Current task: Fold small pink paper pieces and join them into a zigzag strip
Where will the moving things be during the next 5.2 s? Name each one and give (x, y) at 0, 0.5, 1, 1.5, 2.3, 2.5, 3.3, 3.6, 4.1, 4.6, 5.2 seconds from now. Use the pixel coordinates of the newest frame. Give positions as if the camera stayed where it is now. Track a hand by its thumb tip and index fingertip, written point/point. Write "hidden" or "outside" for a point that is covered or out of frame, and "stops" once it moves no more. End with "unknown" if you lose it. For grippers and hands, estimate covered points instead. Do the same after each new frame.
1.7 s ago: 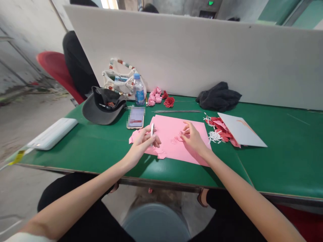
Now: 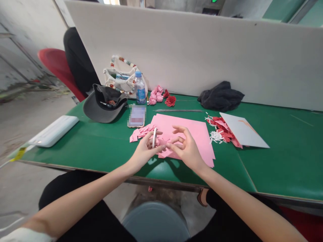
left hand: (167, 147)/(163, 134) (166, 146)/(162, 135) (168, 147)/(162, 136) (167, 147)/(163, 136) (166, 146)/(162, 137) (166, 146)/(162, 136) (167, 146)/(163, 137) (167, 146)/(163, 137) (167, 147)/(163, 138) (168, 148)/(164, 138) (167, 147)/(162, 145)
right hand: (169, 145)/(173, 129) (172, 142)/(172, 129) (170, 144)/(172, 131) (170, 144)/(172, 131) (171, 141)/(171, 130) (175, 140)/(173, 133) (169, 144)/(170, 140) (169, 145)/(169, 140) (171, 144)/(169, 139) (171, 147)/(167, 141) (223, 128)/(219, 130)

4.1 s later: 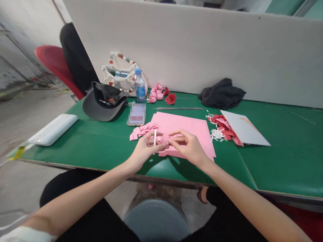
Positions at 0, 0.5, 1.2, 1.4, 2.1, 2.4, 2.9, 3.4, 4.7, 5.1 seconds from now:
white tape roll: (155, 138) (155, 138) (158, 139) (159, 139) (160, 143) (160, 144) (161, 141) (162, 137) (167, 142) (166, 140)
folded pink paper strip: (166, 142) (166, 143) (165, 143) (165, 144) (167, 147) (167, 147) (167, 145) (172, 143) hidden hidden
left hand: (168, 145)/(164, 136) (168, 146)/(164, 136) (167, 145)/(162, 143) (167, 146)/(162, 144) (172, 152)/(168, 146) (171, 154)/(167, 146) (170, 147)/(168, 146) (166, 141)/(170, 137) (170, 148)/(174, 153) (169, 147)/(173, 152)
right hand: (171, 142)/(169, 138) (171, 145)/(167, 139) (224, 126)/(220, 128) (215, 122)/(213, 121) (169, 152)/(171, 149) (167, 151)/(171, 151) (169, 146)/(167, 143) (174, 142)/(176, 142) (175, 145)/(166, 141) (173, 144)/(171, 142)

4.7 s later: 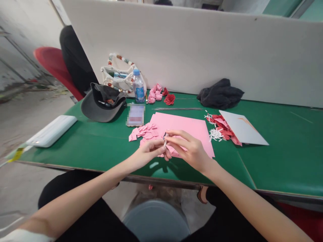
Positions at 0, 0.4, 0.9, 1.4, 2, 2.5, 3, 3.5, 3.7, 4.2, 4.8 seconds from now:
white tape roll: (166, 142) (164, 140) (165, 140) (146, 119) (151, 133) (151, 134) (152, 135) (153, 137) stops
folded pink paper strip: hidden hidden hidden (166, 136) (165, 143) (163, 141) (164, 142) (165, 142) (165, 143) (163, 143) (166, 144)
left hand: (168, 148)/(173, 153) (168, 147)/(172, 152) (166, 146)/(169, 152) (148, 125)/(151, 125) (165, 146)/(159, 126) (164, 144)/(159, 128) (165, 146)/(160, 129) (167, 147)/(161, 130) (166, 146)/(162, 131) (165, 147)/(162, 131) (167, 148)/(164, 135)
right hand: (173, 145)/(164, 142) (171, 144)/(169, 142) (171, 146)/(172, 141) (177, 141)/(177, 121) (169, 144)/(170, 124) (169, 141)/(172, 127) (169, 142)/(172, 132) (168, 142)/(172, 133) (167, 143)/(172, 135) (166, 144)/(172, 136) (169, 143)/(170, 136)

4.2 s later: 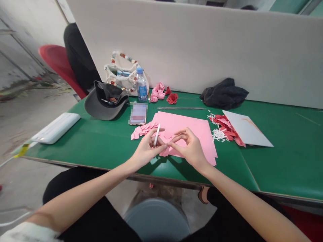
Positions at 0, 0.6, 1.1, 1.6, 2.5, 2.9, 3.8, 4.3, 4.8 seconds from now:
left hand: (169, 147)/(165, 131) (171, 147)/(167, 135) (170, 145)/(165, 135) (170, 146)/(166, 135) (170, 147)/(166, 136) (170, 146)/(166, 136) (171, 149)/(167, 139) (168, 144)/(165, 136) (164, 138)/(162, 128)
right hand: (169, 144)/(175, 136) (173, 142)/(173, 135) (174, 145)/(170, 139) (171, 145)/(171, 136) (191, 128)/(190, 118) (226, 124)/(224, 118) (172, 148)/(168, 140) (170, 145)/(168, 139) (170, 145)/(168, 137)

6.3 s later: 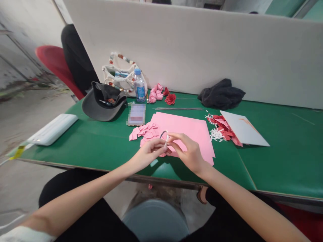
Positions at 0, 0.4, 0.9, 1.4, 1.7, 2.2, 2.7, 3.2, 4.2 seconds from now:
white tape roll: (164, 138) (166, 138) (147, 119) (145, 131) (145, 131) (151, 138) (148, 136) (150, 137) (150, 137)
folded pink paper strip: hidden hidden (167, 136) (167, 136) (167, 136) (165, 145) (165, 142) stops
left hand: (169, 148)/(172, 148) (167, 144)/(169, 146) (152, 128)/(152, 125) (163, 140)/(153, 117) (163, 139)/(153, 117) (168, 150)/(158, 124) (165, 143)/(158, 130) (166, 144)/(160, 131) (168, 146)/(161, 133)
right hand: (172, 143)/(168, 135) (174, 144)/(168, 138) (178, 136)/(181, 120) (180, 136)/(178, 124) (180, 137)/(178, 125) (169, 145)/(171, 129) (172, 140)/(174, 126) (170, 141)/(173, 130) (172, 137)/(172, 131)

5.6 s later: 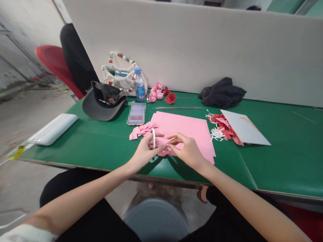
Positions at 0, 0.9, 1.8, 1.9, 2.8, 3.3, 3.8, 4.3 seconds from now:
left hand: (169, 146)/(165, 137) (169, 147)/(165, 136) (169, 147)/(165, 137) (169, 147)/(165, 136) (169, 147)/(167, 140) (170, 148)/(166, 140) (170, 150)/(167, 144) (170, 152)/(167, 144)
right hand: (169, 145)/(167, 139) (170, 146)/(167, 137) (171, 147)/(166, 137) (172, 146)/(166, 136) (222, 125)/(219, 122) (179, 143)/(175, 138) (168, 146)/(168, 147) (165, 148)/(166, 149)

